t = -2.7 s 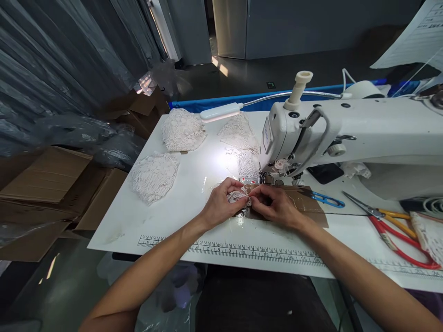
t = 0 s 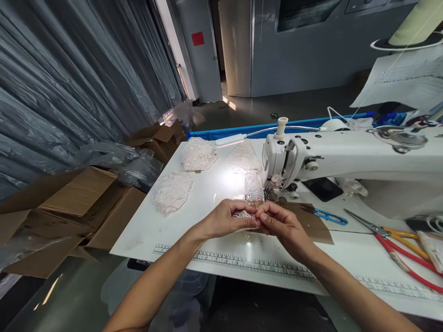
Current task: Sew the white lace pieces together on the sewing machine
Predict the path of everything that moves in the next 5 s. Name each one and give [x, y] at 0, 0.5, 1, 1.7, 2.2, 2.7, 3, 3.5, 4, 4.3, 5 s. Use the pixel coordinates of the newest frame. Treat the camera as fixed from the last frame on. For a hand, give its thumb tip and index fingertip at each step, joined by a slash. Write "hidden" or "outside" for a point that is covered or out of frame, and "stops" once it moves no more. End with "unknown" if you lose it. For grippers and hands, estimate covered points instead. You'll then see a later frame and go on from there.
white lace piece: [244, 218] [243, 223] [243, 218] [243, 220] [241, 222] [243, 224] [242, 222] [245, 221] [245, 224] [248, 227] [226, 212]
left hand: [262, 226]/[261, 220] [249, 219]/[250, 218] [241, 213]/[236, 212] [244, 213]/[244, 212] [244, 210]/[239, 208] [246, 210]/[244, 210] [243, 202]/[243, 206] [250, 208]/[239, 200] [249, 213]/[238, 201] [249, 226]/[243, 204] [227, 209]/[227, 201]
right hand: [261, 214]/[260, 221] [260, 216]/[260, 224] [269, 220]/[267, 224] [245, 217]/[245, 220] [247, 221]/[249, 223] [249, 218]/[250, 223] [248, 220]/[245, 225] [250, 215]/[250, 220] [248, 223]/[250, 230] [251, 221]/[251, 225] [256, 281]/[266, 295]

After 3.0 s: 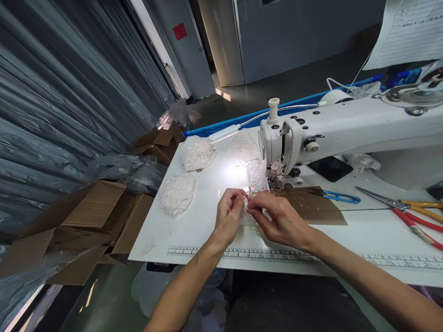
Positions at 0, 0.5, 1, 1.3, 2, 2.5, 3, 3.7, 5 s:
white lace piece: [248, 216] [251, 214] [251, 217] [254, 220] [232, 207] [256, 221] [252, 212] [253, 209] [253, 220]
left hand: [246, 195]/[247, 199] [253, 200]/[242, 194] [253, 205]/[241, 194] [255, 219]/[247, 197] [232, 204]/[230, 197] [261, 208]/[256, 209] [248, 186]/[251, 188] [260, 196]/[251, 190] [262, 208]/[261, 195]
right hand: [253, 213]/[251, 218] [254, 208]/[256, 212] [252, 216]/[257, 223] [256, 214]/[257, 218] [268, 273]/[279, 286] [260, 216]/[259, 218] [255, 202]/[258, 209] [258, 199]/[261, 205] [262, 201]/[266, 206]

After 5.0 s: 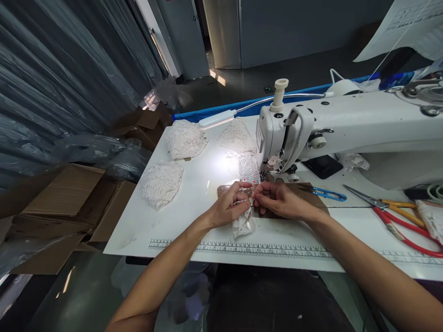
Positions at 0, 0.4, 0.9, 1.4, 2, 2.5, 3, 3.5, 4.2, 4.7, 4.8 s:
white lace piece: [242, 216] [241, 221] [242, 222] [243, 222] [240, 223] [241, 224] [240, 225] [241, 227] [241, 232] [245, 224] [245, 224]
left hand: [252, 204]/[252, 190] [257, 200]/[254, 204] [257, 204]/[256, 189] [259, 204]/[257, 204] [251, 206]/[251, 211] [253, 207]/[251, 212] [255, 207]/[253, 210] [252, 209]/[251, 213] [255, 220]/[251, 223] [259, 215]/[258, 194] [258, 215]/[256, 193]
right hand: [253, 197]/[256, 202] [257, 198]/[257, 201] [259, 203]/[257, 204] [258, 203]/[260, 205] [258, 204]/[255, 204] [259, 205]/[259, 207] [257, 207]/[260, 210] [261, 197]/[260, 200] [260, 220]/[256, 221] [272, 207]/[266, 205] [262, 210]/[256, 209]

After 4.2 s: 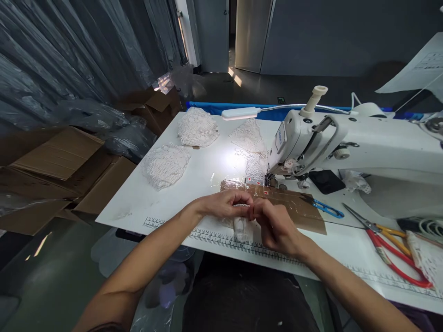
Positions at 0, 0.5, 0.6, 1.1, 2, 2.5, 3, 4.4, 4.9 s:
white lace piece: [242, 226] [245, 219] [245, 220] [249, 220] [228, 233] [237, 226] [236, 228] [241, 202] [240, 199]
left hand: [258, 216]/[252, 219] [262, 213]/[262, 194] [261, 213]/[260, 192] [261, 214]/[259, 190] [250, 224]/[246, 222] [258, 198]/[256, 202] [258, 214]/[252, 218] [251, 176]/[246, 175] [248, 173]/[242, 169]
right hand: [262, 218]/[258, 218] [276, 208]/[268, 206] [265, 209]/[258, 207] [261, 198]/[260, 206] [302, 218]/[298, 216] [252, 215]/[253, 201] [256, 209]/[258, 214] [253, 179]/[251, 182] [253, 175]/[250, 173]

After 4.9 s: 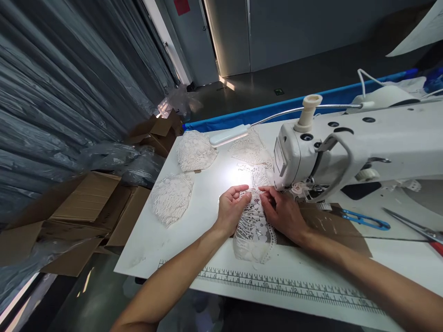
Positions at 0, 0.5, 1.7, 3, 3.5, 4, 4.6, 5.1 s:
white lace piece: [253, 226] [254, 227] [256, 227] [236, 215] [239, 208] [238, 210] stops
left hand: [255, 195]/[248, 188] [256, 195]/[248, 189] [253, 202]/[255, 208] [236, 185]/[225, 176] [235, 182]/[233, 179] [236, 183]/[231, 177] [237, 183]/[226, 176] [235, 182]/[226, 174]
right hand: [262, 196]/[259, 191] [259, 198]/[258, 192] [263, 206]/[259, 203] [240, 186]/[235, 180] [239, 178]/[239, 184] [241, 181]/[238, 178] [238, 185]/[234, 182] [242, 189]/[236, 177]

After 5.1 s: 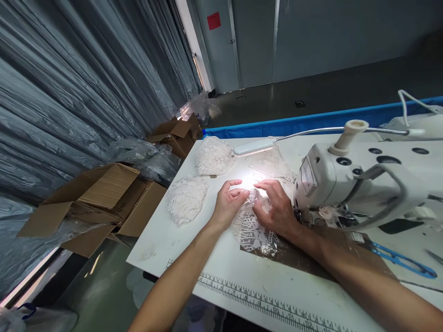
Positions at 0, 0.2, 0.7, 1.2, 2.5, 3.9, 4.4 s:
left hand: [253, 193]/[243, 183] [252, 194]/[243, 185] [252, 201]/[248, 188] [251, 205]/[252, 191] [249, 200]/[247, 184] [253, 199]/[250, 199] [245, 202]/[253, 205]
right hand: [259, 200]/[254, 188] [254, 205]/[247, 196] [256, 201]/[251, 200] [258, 203]/[257, 206] [253, 207]/[252, 194] [258, 198]/[256, 199] [260, 198]/[257, 200]

